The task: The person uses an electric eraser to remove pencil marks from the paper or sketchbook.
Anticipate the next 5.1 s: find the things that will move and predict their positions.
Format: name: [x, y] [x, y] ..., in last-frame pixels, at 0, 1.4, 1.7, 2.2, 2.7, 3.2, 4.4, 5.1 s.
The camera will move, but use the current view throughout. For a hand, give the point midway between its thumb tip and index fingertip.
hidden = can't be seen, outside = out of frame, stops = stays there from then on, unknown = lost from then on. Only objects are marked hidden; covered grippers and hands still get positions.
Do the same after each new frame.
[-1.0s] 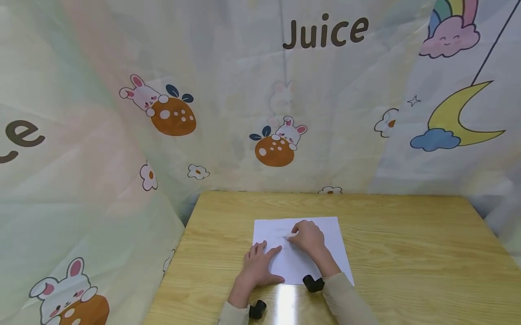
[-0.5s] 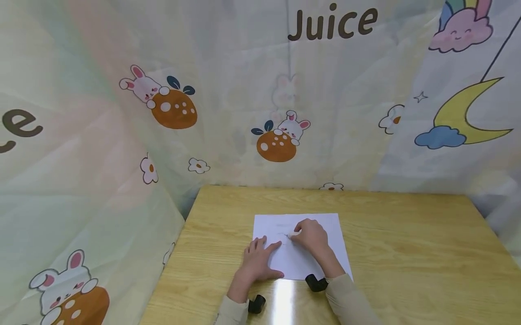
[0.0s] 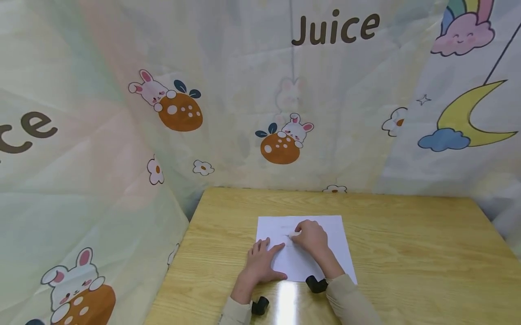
white electric eraser: [296, 234] [292, 233] [293, 232] [290, 232] [290, 234] [293, 234] [319, 234] [344, 256]
right hand: [296, 237] [294, 236] [294, 235] [292, 236] [291, 236] [295, 237] [319, 238] [344, 258]

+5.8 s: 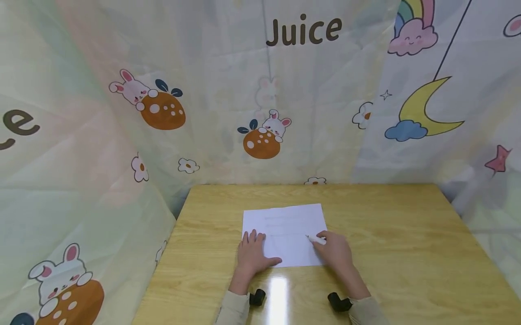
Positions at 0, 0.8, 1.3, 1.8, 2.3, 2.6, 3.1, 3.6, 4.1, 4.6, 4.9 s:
white electric eraser: [317, 240] [317, 241] [313, 235] [315, 238] [312, 237] stops

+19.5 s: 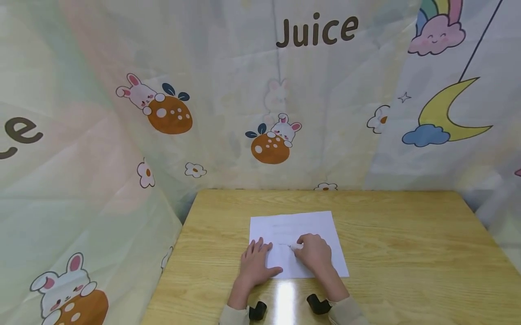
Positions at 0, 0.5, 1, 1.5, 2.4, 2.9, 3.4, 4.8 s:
white electric eraser: [297, 246] [296, 246] [294, 246] [294, 245] [292, 244] [291, 247] [291, 245] [287, 244]

